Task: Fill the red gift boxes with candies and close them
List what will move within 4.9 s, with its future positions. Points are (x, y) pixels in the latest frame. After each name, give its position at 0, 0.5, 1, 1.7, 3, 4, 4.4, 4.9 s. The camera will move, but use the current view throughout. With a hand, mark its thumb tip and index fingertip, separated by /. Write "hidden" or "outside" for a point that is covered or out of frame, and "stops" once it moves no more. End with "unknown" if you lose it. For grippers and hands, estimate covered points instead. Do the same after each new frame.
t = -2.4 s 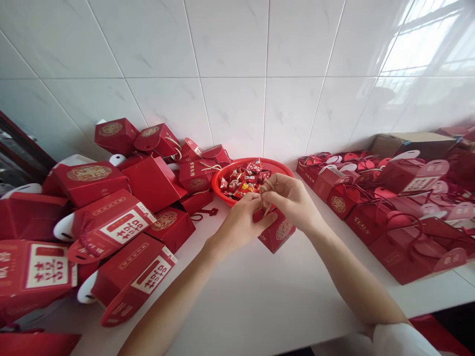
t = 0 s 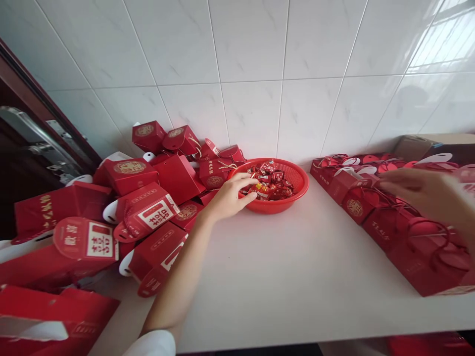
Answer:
small red gift box with gold emblem and twine handle: (213, 174) (210, 173) (221, 176) (255, 223) (274, 246) (274, 248) stops
left hand: (255, 193)/(259, 183) (237, 180)/(237, 173) (216, 155)/(216, 152) (256, 204)/(257, 196) (268, 220)/(253, 223) (273, 225)/(270, 231) (263, 255)/(270, 231) (264, 263)/(272, 231)
right hand: (375, 185)/(375, 184) (262, 256)/(255, 260) (268, 240)/(263, 242) (267, 216)/(275, 219) (277, 234)/(279, 237) (274, 224)/(270, 232) (269, 231)/(270, 231) (275, 235)/(271, 225)

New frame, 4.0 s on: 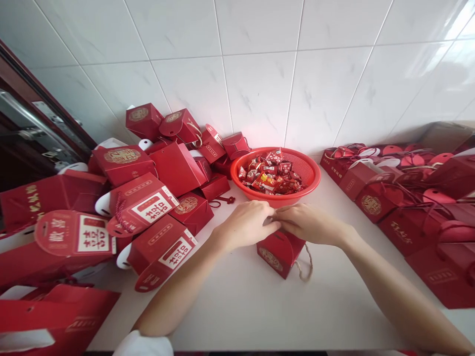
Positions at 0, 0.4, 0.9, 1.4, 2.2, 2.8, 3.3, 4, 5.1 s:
small red gift box with gold emblem and twine handle: (281, 248) (280, 251) (281, 249) (285, 247) (282, 232) (276, 231) stops
handful of candies with red and yellow packet: hidden hidden hidden hidden hidden hidden (280, 167) (283, 162) (298, 160)
left hand: (279, 223)/(277, 228) (268, 256)/(276, 229) (268, 264)/(278, 228) (274, 265)/(275, 234) (262, 242)/(270, 214) (269, 181)/(269, 170) (276, 162)/(274, 166) (280, 161)/(272, 172) (276, 152)/(273, 158)
right hand: (281, 222)/(276, 229) (275, 228)/(275, 228) (281, 234)/(277, 222) (294, 229)/(285, 215) (302, 234)/(290, 204) (285, 159)/(286, 162) (280, 165)/(279, 165) (284, 162)/(288, 161) (290, 154)/(290, 155)

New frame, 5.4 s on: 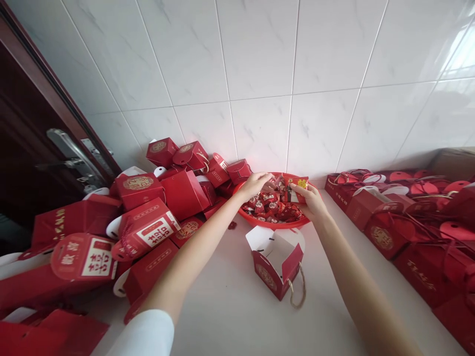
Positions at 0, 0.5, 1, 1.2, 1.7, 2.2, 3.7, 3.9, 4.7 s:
small red gift box with gold emblem and twine handle: (277, 264) (277, 264) (277, 264) (277, 264) (277, 264) (280, 267) (282, 273) stops
handful of candies with red and yellow packet: (299, 189) (302, 190) (301, 191) (301, 190) (308, 190) (278, 226) (275, 257) (276, 255) (275, 260)
left hand: (274, 179)/(277, 186) (259, 220)/(267, 220) (278, 190)/(280, 183) (285, 187)/(289, 182) (286, 210)/(288, 206) (264, 260)/(262, 243) (260, 271)/(266, 237) stops
right hand: (289, 183)/(290, 183) (292, 184)/(295, 183) (292, 184)/(291, 183) (295, 183)/(293, 182) (300, 184)/(299, 184) (275, 238)/(281, 235) (281, 259)/(284, 261) (284, 252)/(286, 252) (275, 258)/(281, 268)

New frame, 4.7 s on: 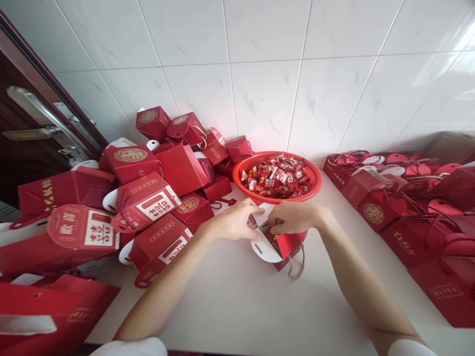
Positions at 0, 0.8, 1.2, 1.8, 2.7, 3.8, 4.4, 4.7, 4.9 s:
small red gift box with gold emblem and twine handle: (281, 243) (276, 240) (277, 241) (277, 242) (275, 230) (275, 232) (266, 239) (269, 236) (280, 237)
left hand: (262, 242)/(266, 214) (267, 251)/(263, 236) (278, 249)/(284, 222) (274, 239)/(277, 214) (274, 231)/(268, 217) (262, 200)/(264, 191) (275, 224)/(283, 199) (270, 213)/(272, 188) (276, 223)/(272, 207)
right hand: (276, 230)/(281, 238) (289, 231)/(284, 215) (287, 233)/(287, 208) (292, 227)/(285, 230) (310, 216)/(304, 206) (297, 212)/(293, 208) (264, 211)/(262, 195) (265, 202)/(267, 192) (267, 202)/(269, 194)

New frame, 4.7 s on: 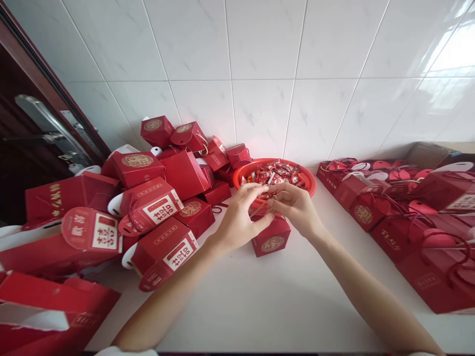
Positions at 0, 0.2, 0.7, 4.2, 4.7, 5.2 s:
small red gift box with gold emblem and twine handle: (270, 234) (280, 236) (279, 234) hidden hidden hidden
red gift box with white double-happiness label: (150, 206) (150, 206) (150, 206) (150, 206) (149, 207) (161, 204)
left hand: (271, 213)/(273, 190) (276, 224)/(272, 209) (281, 228)/(276, 213) (265, 206)/(268, 206) (155, 186)/(133, 180) (160, 202)/(147, 180)
right hand: (267, 202)/(268, 194) (269, 202)/(270, 195) (289, 205)/(281, 205) (284, 260)/(280, 259) (260, 285)/(258, 288) (257, 280)/(259, 284)

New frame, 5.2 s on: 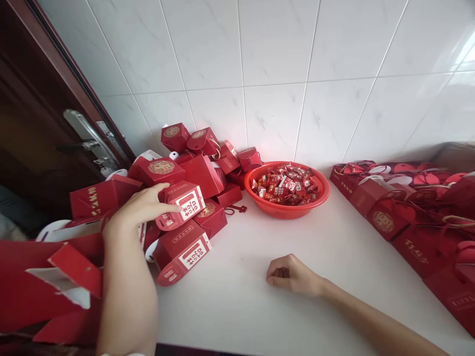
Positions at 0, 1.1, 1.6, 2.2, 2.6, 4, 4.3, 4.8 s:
red gift box with white double-happiness label: (178, 205) (280, 244) (288, 251) (285, 251) (283, 245) (285, 241) stops
handful of red and white wrapped candies: hidden hidden hidden hidden hidden (290, 179) (290, 177) (308, 173)
left hand: (177, 203)/(166, 182) (288, 219)/(272, 228) (287, 236)/(277, 235) (269, 214)/(282, 217) (278, 240)/(273, 220) (273, 182)/(279, 177) (271, 185)/(279, 183) (273, 182)/(276, 179)
right hand: (268, 283)/(270, 287) (288, 267)/(286, 214) (297, 224)/(293, 216) (301, 230)/(299, 217) (311, 252)/(294, 228) (288, 185)/(286, 176) (287, 181)/(289, 180) (300, 168)/(303, 170)

